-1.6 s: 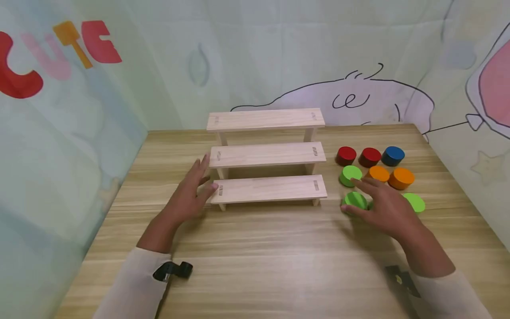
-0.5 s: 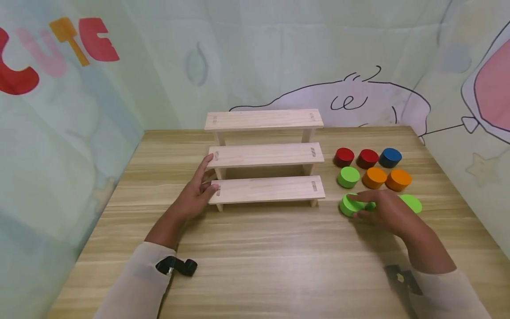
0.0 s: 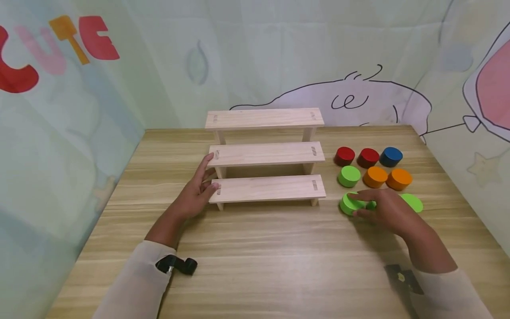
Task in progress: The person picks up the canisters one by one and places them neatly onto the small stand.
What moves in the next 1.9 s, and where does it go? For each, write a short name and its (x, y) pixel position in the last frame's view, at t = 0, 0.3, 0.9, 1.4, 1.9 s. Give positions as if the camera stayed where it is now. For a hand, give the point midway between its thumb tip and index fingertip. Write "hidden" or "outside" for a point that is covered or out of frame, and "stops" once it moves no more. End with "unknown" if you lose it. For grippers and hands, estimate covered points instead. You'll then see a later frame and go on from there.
green round canister: (352, 204) (352, 199) (355, 177) (355, 157) (339, 122)
right hand: (339, 206) (339, 201) (343, 179) (343, 158) (330, 121)

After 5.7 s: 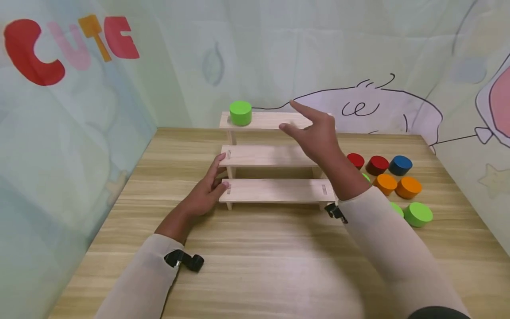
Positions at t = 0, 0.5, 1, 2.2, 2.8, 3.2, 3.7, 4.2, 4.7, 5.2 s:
right hand: (276, 115) (320, 129) (348, 150) (377, 190) (378, 204) (376, 211) (378, 215) (376, 214) (375, 210) (377, 200)

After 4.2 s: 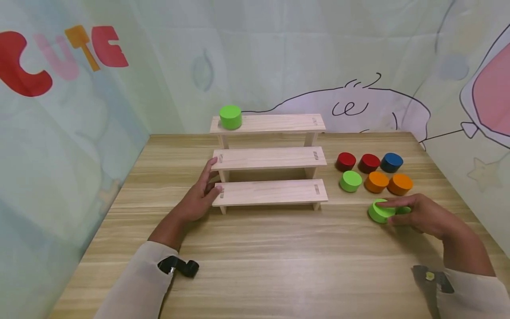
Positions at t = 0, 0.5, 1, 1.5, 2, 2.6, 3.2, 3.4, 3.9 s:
green round canister: (382, 211) (381, 208) (380, 200) (379, 185) (384, 167) (362, 145) (324, 107) (314, 102) (297, 105)
right hand: (369, 212) (368, 208) (369, 198) (372, 183) (378, 169) (357, 145) (320, 107) (310, 100) (290, 101)

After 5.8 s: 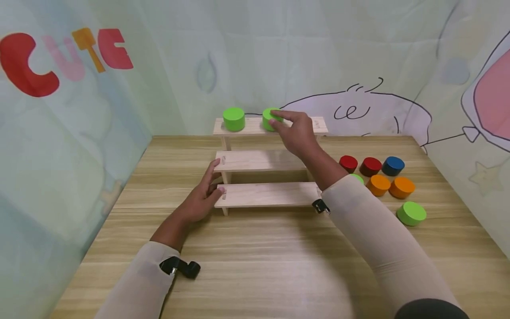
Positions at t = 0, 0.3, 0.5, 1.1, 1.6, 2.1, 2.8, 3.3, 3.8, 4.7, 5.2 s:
right hand: (260, 118) (261, 117) (261, 115) (278, 117) (314, 126) (343, 135) (374, 157) (399, 170) (399, 183) (396, 206) (396, 210)

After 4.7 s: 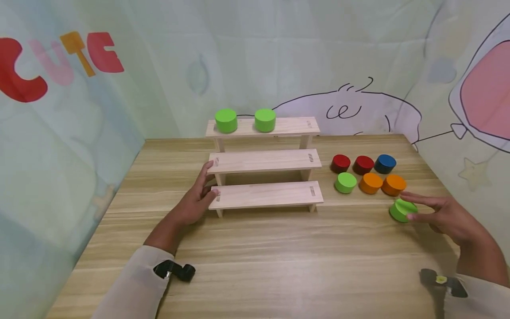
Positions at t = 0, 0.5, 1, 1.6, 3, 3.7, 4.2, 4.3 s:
green round canister: (403, 210) (403, 210) (403, 209) (403, 204) (419, 172) (399, 150) (365, 135) (357, 131)
right hand: (389, 203) (389, 208) (392, 209) (390, 202) (414, 171) (394, 150) (359, 134) (351, 130)

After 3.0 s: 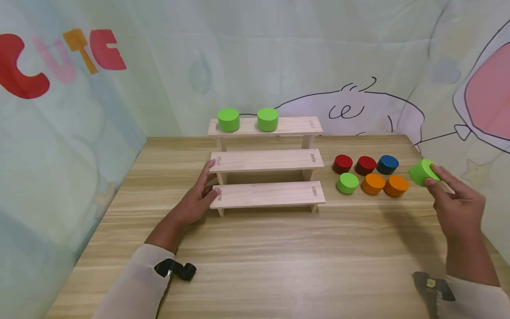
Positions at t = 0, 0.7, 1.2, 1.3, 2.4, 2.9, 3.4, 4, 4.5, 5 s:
green round canister: (423, 173) (403, 151) (369, 135) (361, 131) (317, 110) (306, 114) (304, 117) stops
right hand: (417, 172) (397, 150) (362, 134) (354, 130) (310, 106) (298, 110) (295, 113) (294, 115) (297, 116) (310, 119)

